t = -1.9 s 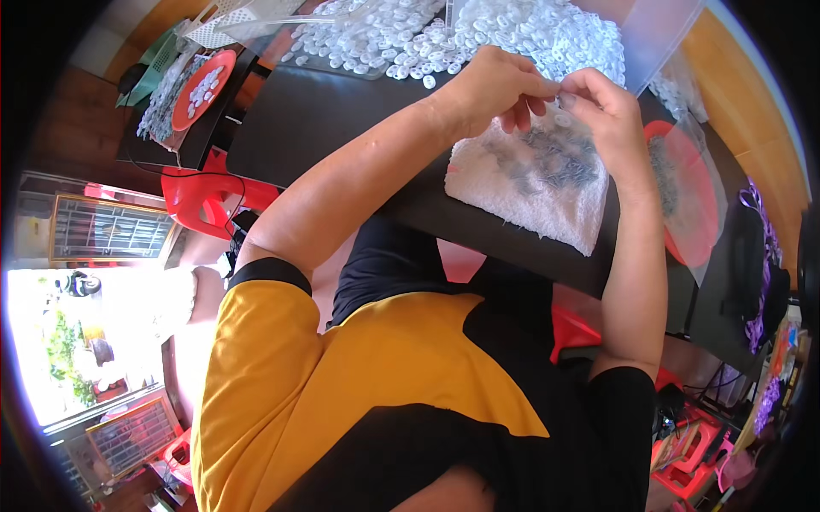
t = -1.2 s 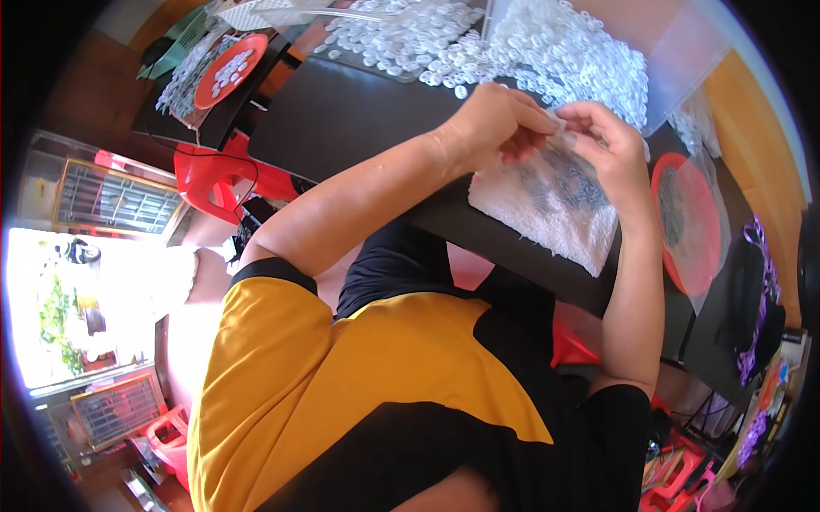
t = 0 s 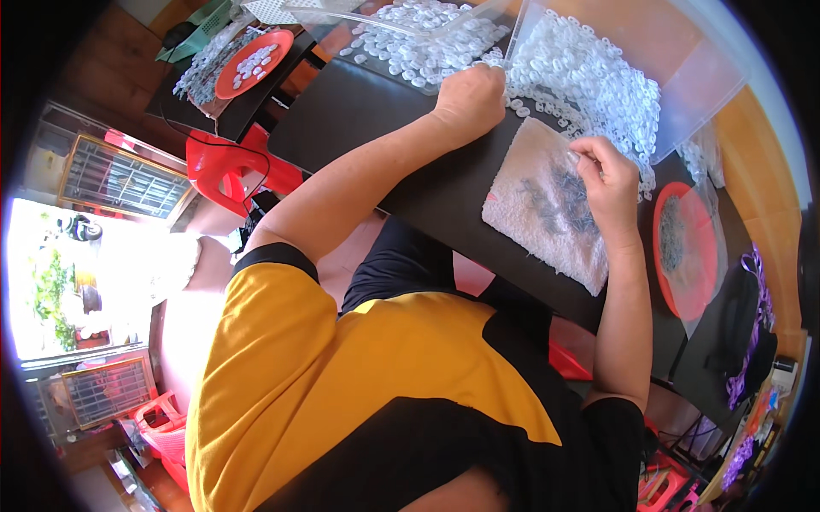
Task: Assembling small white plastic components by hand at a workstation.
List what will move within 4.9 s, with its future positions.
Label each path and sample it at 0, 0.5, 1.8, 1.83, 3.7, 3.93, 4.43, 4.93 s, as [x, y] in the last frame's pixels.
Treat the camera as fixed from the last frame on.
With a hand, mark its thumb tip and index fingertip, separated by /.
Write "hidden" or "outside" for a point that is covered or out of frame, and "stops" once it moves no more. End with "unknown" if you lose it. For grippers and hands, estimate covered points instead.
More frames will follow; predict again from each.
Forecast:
small translucent plastic base: hidden hidden [555, 121] [561, 123] [577, 146] [577, 145] [565, 141] [567, 139]
left hand: [499, 97]/[491, 93] [495, 102]/[495, 99] [549, 119]/[546, 112] [555, 122]/[553, 116] [574, 145]/[569, 149] [572, 147]/[568, 150] [561, 138]/[560, 143] [564, 138]/[564, 145]

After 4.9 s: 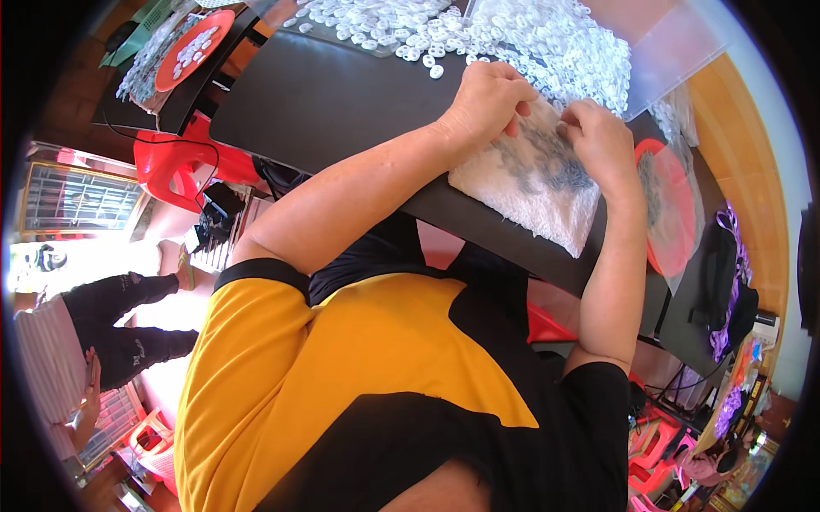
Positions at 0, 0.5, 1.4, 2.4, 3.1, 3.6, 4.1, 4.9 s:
small translucent plastic base: [534, 95] [514, 70] [548, 97] [560, 110] [558, 114] hidden hidden hidden
left hand: [532, 93]/[531, 101] [508, 62]/[510, 72] [541, 94]/[539, 101] [566, 130]/[565, 105] [572, 135]/[564, 112] [547, 34]/[532, 20] [494, 35]/[491, 33] [518, 71]/[516, 66]
right hand: [567, 125]/[570, 122] [541, 106]/[540, 103] [570, 92]/[562, 93] [573, 103]/[557, 110] [569, 106]/[554, 118] [582, 88]/[568, 95] [570, 90]/[566, 100] [533, 130]/[531, 126]

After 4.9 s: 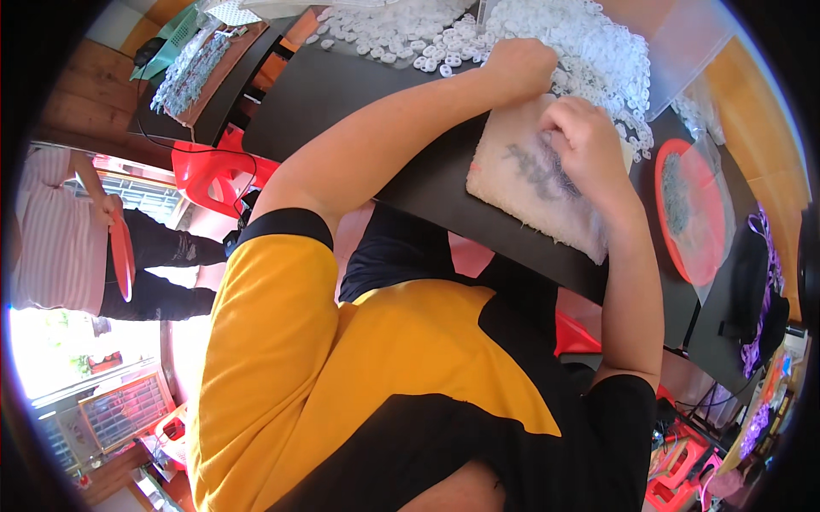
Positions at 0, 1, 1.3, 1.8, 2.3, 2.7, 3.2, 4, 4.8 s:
left hand: [538, 75]/[537, 70] [532, 110]/[528, 103] [526, 105]/[527, 103] [543, 113]/[539, 123] [543, 118]/[543, 123] [541, 108]/[541, 113] [540, 113]/[539, 112] [541, 116]/[541, 110] [548, 110]/[546, 110]
right hand: [553, 134]/[551, 130] [534, 148]/[532, 142] [537, 146]/[534, 139] [560, 127]/[558, 119] [560, 123]/[553, 93] [561, 109]/[557, 113] [561, 112]/[558, 115] [559, 114]/[557, 113] [566, 106]/[567, 107]

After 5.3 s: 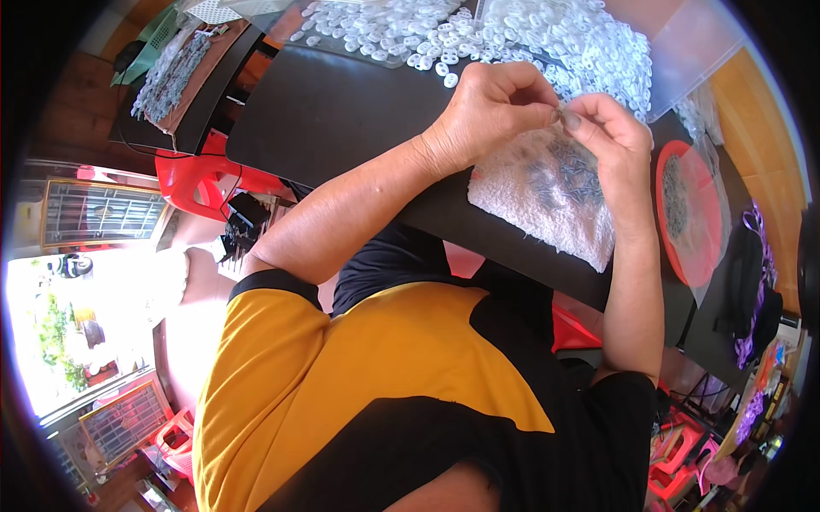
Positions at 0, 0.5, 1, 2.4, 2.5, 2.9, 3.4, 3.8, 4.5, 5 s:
small translucent plastic base: [560, 113] [559, 118] [552, 106] [554, 111] [555, 112] [529, 110] [543, 108] [557, 107] [549, 108] [536, 110]
left hand: [553, 117]/[550, 107] [549, 121]/[546, 118] [544, 107]/[540, 107] [546, 115]/[541, 115] [547, 121]/[542, 120] [523, 112]/[519, 105] [518, 126]/[512, 112] [548, 109]/[544, 122] [541, 103]/[542, 111] [523, 132]/[526, 126]
right hand: [570, 116]/[567, 118] [569, 124]/[567, 121] [566, 119]/[569, 112] [565, 122]/[567, 118] [568, 123]/[570, 117] [567, 132]/[564, 128] [553, 133]/[554, 131] [571, 121]/[570, 113] [566, 122]/[562, 110] [571, 117]/[572, 110]

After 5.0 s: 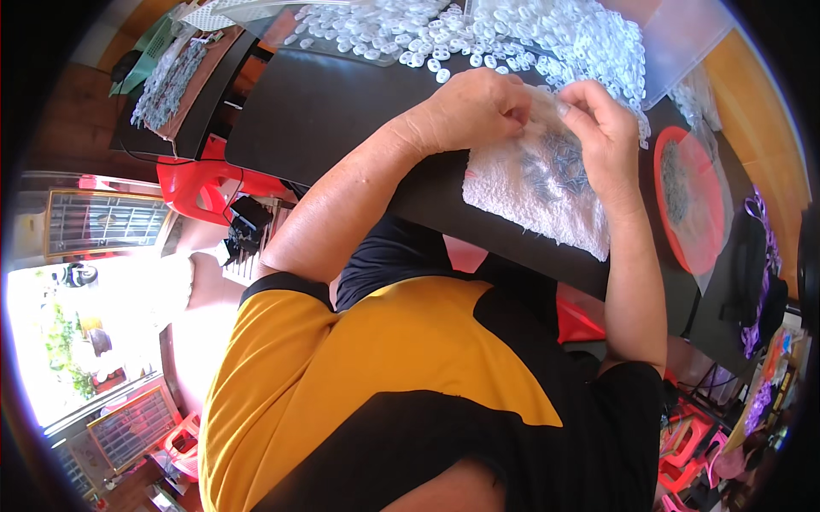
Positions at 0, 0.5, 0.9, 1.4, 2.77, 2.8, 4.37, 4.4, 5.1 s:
small translucent plastic base: [529, 101] [540, 98] [558, 94] [549, 96] [549, 99] [548, 99] [555, 92] [554, 93] [545, 97]
left hand: [517, 124]/[520, 117] [532, 100]/[524, 100] [554, 94]/[549, 96] [545, 97]/[541, 95] [543, 100]/[540, 100] [542, 100]/[540, 100] [548, 96]/[543, 99] [548, 97]/[542, 100] [540, 99]/[538, 102]

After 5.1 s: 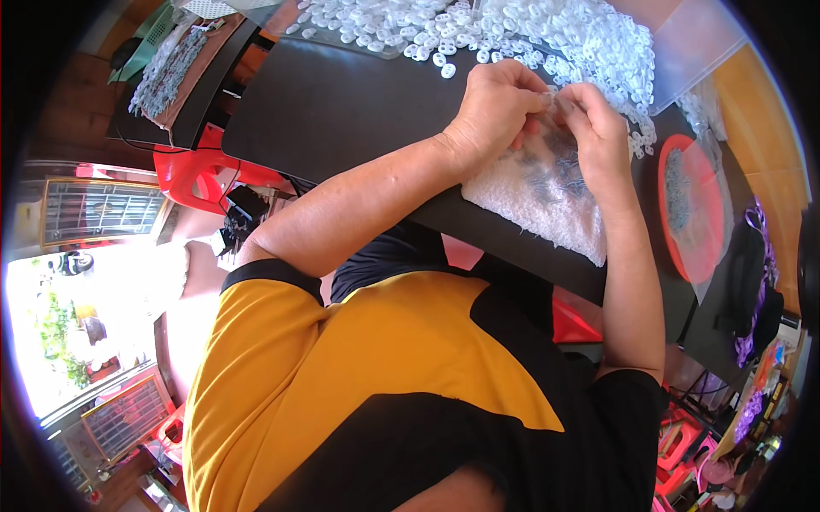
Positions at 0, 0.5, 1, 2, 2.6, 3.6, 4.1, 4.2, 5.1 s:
white oval plastic cap: hidden hidden hidden hidden hidden hidden [584, 81] [579, 78] [564, 83]
left hand: [547, 99]/[544, 101] [550, 101]/[548, 102] [545, 95]/[547, 98] [543, 92]/[542, 94] [545, 94]/[547, 95] [546, 95]/[546, 97] [550, 96]/[548, 97] [551, 95]/[548, 94] [547, 87]/[540, 85]
right hand: [562, 102]/[560, 101] [560, 97]/[562, 102] [571, 97]/[568, 90] [587, 86]/[587, 83] [600, 82]/[596, 70] [593, 99]/[590, 90] [586, 84]/[586, 77] [584, 80]/[580, 73] [577, 86]/[575, 76]

